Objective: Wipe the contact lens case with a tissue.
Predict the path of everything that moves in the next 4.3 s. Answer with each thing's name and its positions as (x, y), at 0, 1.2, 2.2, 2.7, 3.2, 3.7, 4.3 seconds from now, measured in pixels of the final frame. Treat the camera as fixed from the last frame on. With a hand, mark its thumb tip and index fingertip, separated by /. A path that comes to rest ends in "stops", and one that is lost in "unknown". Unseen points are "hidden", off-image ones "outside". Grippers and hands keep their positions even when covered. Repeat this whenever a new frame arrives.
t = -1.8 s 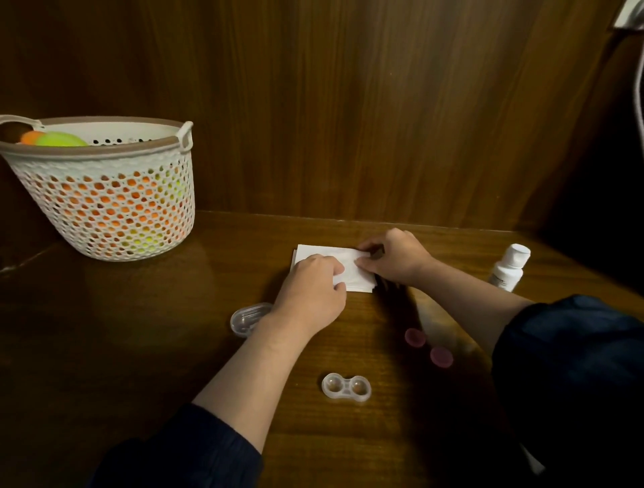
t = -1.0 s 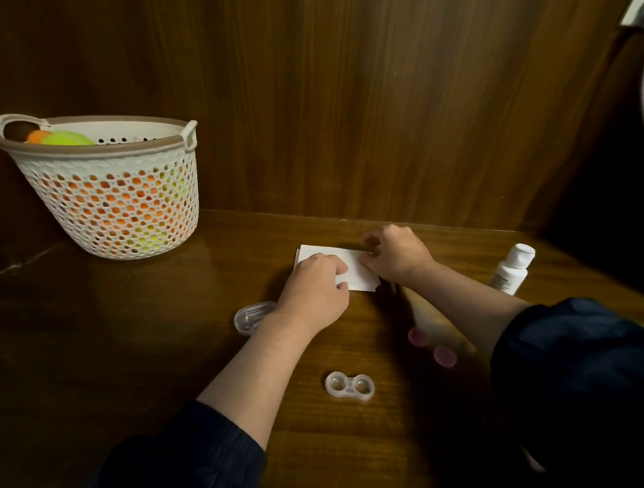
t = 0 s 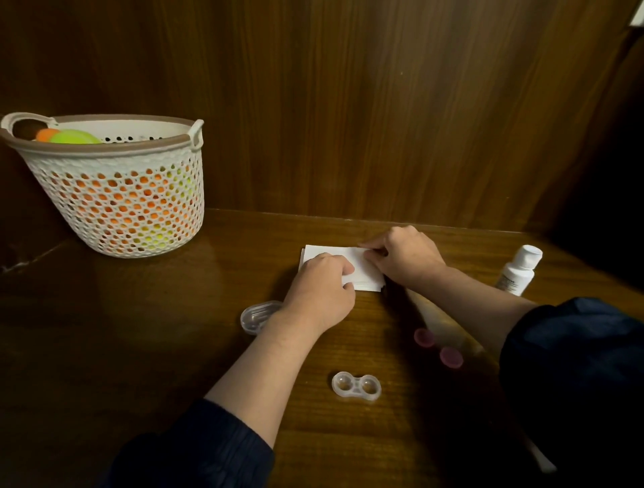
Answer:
white tissue sheet: (352, 265) (345, 222) (427, 355) (475, 423) (471, 374) (439, 308) (424, 361)
clear double-well contact lens case: (356, 385) (356, 385) (356, 385) (356, 385) (358, 380) (371, 293) (365, 303)
left hand: (347, 277)/(350, 260) (346, 228)/(298, 216) (396, 253)/(386, 256) (376, 314)/(370, 284) (365, 381)/(363, 374) (368, 296)/(366, 282) (372, 308)/(369, 290)
right hand: (365, 247)/(359, 240) (378, 202)/(367, 208) (421, 261)/(393, 230) (450, 316)/(440, 322) (451, 307)/(451, 323) (428, 264)/(439, 262) (391, 312)/(379, 300)

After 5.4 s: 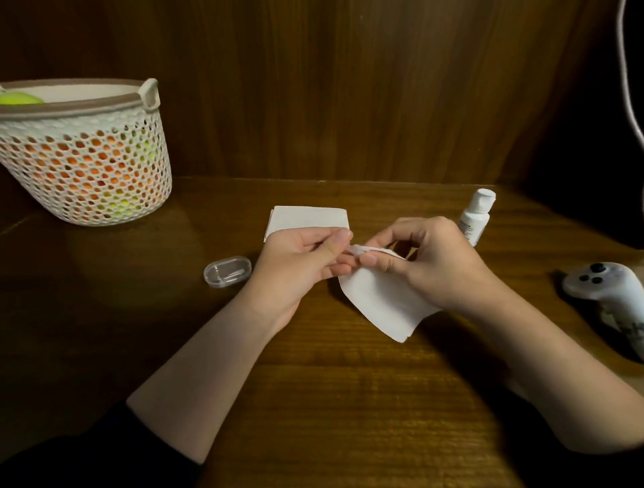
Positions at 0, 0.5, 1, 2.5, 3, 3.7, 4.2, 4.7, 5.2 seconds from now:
white tissue sheet: (388, 295) (385, 303) (378, 294) (380, 297) (378, 293) (385, 269) (378, 273) (371, 279) (376, 280)
clear double-well contact lens case: (352, 251) (350, 252) (344, 242) (342, 248) (345, 244) (340, 246) (345, 247) stops
left hand: (346, 233)/(350, 230) (344, 232)/(352, 233) (339, 224)/(353, 234) (338, 225)/(350, 234) (337, 217)/(354, 231) (336, 237)/(346, 228) (344, 235)/(362, 248) (346, 235)/(359, 254) (344, 236)/(360, 232)
right hand: (360, 259)/(364, 251) (360, 261)/(362, 261) (357, 259)/(351, 245) (357, 260)/(351, 257) (356, 262)/(353, 250) (377, 230)/(377, 220) (368, 242)/(358, 230) (358, 254)/(353, 237) (366, 239)/(352, 227)

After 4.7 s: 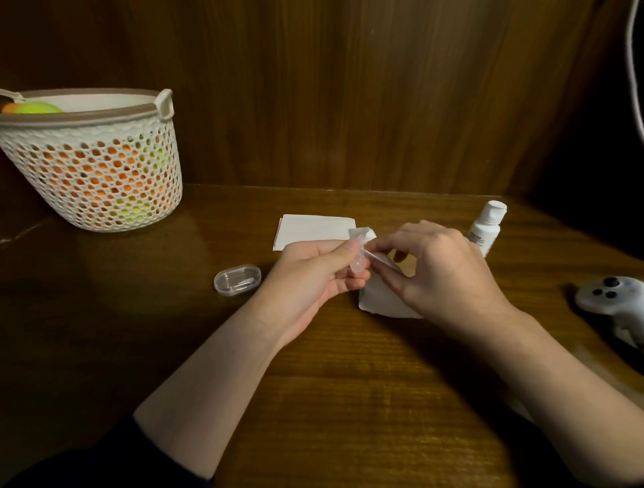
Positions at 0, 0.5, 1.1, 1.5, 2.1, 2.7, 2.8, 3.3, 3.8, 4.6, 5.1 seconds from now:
white tissue sheet: (382, 290) (388, 291) (388, 286) (394, 254) (395, 253) (397, 251) (396, 253) (390, 252) (358, 246) (382, 274) (386, 274)
clear double-well contact lens case: (358, 258) (356, 259) (359, 257) (362, 256) (364, 258) (365, 259) (364, 259) (359, 238) (361, 252) (363, 272) (364, 258)
left hand: (357, 246)/(371, 265) (355, 246)/(372, 243) (360, 245)/(372, 240) (363, 244)/(375, 245) (364, 244)/(377, 246) (364, 245)/(375, 245) (363, 246)/(374, 246) (361, 244)/(361, 237) (369, 282)/(373, 257) (375, 283)/(345, 226) (365, 248)/(367, 240)
right hand: (369, 265)/(364, 247) (379, 250)/(364, 238) (374, 247)/(366, 243) (382, 255)/(374, 237) (379, 254)/(373, 239) (377, 253)/(373, 237) (376, 247)/(374, 234) (387, 240)/(384, 227) (368, 241)/(363, 250) (382, 235)/(366, 256) (387, 238)/(376, 235)

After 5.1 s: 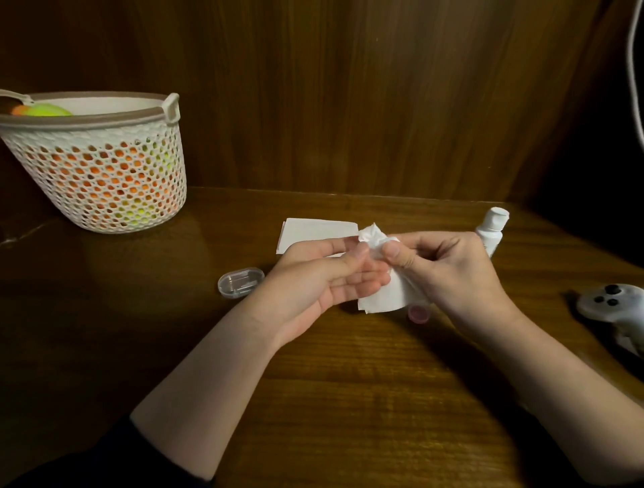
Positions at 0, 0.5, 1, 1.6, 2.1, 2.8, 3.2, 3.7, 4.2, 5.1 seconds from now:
white tissue sheet: (390, 279) (392, 275) (395, 253) (382, 261) (395, 264) (401, 261) (397, 273) (398, 274) (403, 276) (409, 267)
clear double-well contact lens case: (367, 263) (368, 248) (368, 232) (367, 236) (365, 240) (374, 246) (371, 248) (376, 246) (379, 250) (377, 244)
left hand: (369, 253)/(370, 245) (370, 252)/(377, 257) (359, 238)/(363, 232) (369, 258)/(365, 223) (372, 243)/(370, 230) (366, 249)/(368, 226) (373, 253)/(371, 228) (375, 257)/(374, 228) (376, 263)/(378, 232) (374, 253)/(375, 225)
right hand: (391, 243)/(381, 240) (388, 234)/(372, 244) (410, 218)/(387, 224) (378, 241)/(371, 236) (395, 234)/(383, 229) (400, 248)/(380, 240) (382, 252)/(378, 241) (390, 251)/(381, 247) (392, 254)/(382, 250) (399, 249)/(384, 237)

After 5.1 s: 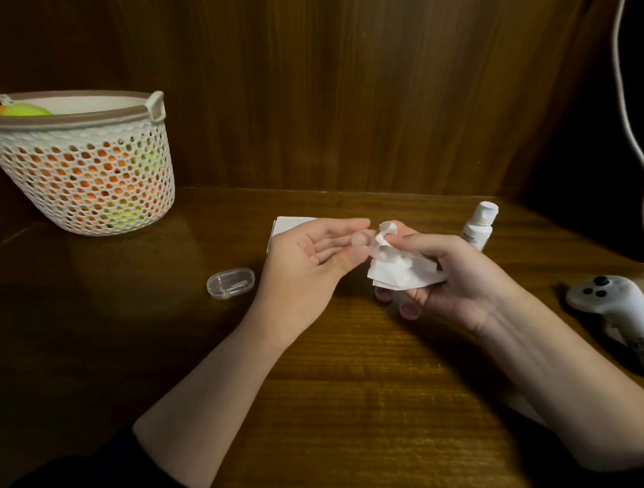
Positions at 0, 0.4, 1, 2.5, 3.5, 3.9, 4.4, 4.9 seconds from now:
white tissue sheet: (399, 264) (409, 252) (429, 287) (404, 249) (395, 271) (402, 272) (404, 277) (406, 283)
clear double-well contact lens case: (365, 240) (355, 241) (359, 311) (357, 306) stops
pink lens case cap: (410, 311) (410, 311) (410, 311) (364, 263) (357, 258) (360, 262) (365, 264) hidden
left hand: (364, 250)/(364, 222) (340, 234)/(344, 218) (356, 284)/(371, 285) (359, 251)/(370, 253) (355, 240)/(364, 243) (359, 247)/(368, 250) (365, 251)/(368, 249) (366, 258)/(369, 245)
right hand: (387, 245)/(373, 234) (396, 234)/(391, 217) (389, 273)/(416, 285) (399, 222)/(390, 224) (367, 267)/(360, 251) (367, 254)/(366, 249) (369, 252)/(367, 252) (368, 260)/(367, 261)

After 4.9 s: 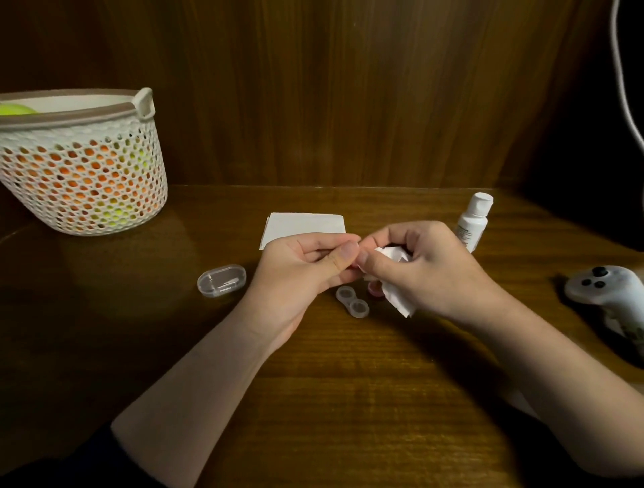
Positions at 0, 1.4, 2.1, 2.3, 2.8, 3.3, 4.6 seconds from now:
white tissue sheet: (396, 277) (393, 271) (390, 242) (385, 247) (371, 269) (368, 268) (364, 266)
pink lens case cap: (375, 289) hidden (352, 255) (353, 254) (349, 262) (353, 264) hidden
left hand: (354, 252)/(359, 239) (327, 255)/(335, 242) (351, 259)/(356, 240) (350, 254)/(355, 238) (347, 259)/(354, 237) (351, 261)/(364, 248) (349, 255)/(361, 237)
right hand: (357, 254)/(357, 256) (357, 286)/(375, 273) (388, 244)/(367, 218) (377, 242)/(369, 218) (363, 254)/(353, 244) (363, 250)/(363, 247) (360, 247)/(362, 249)

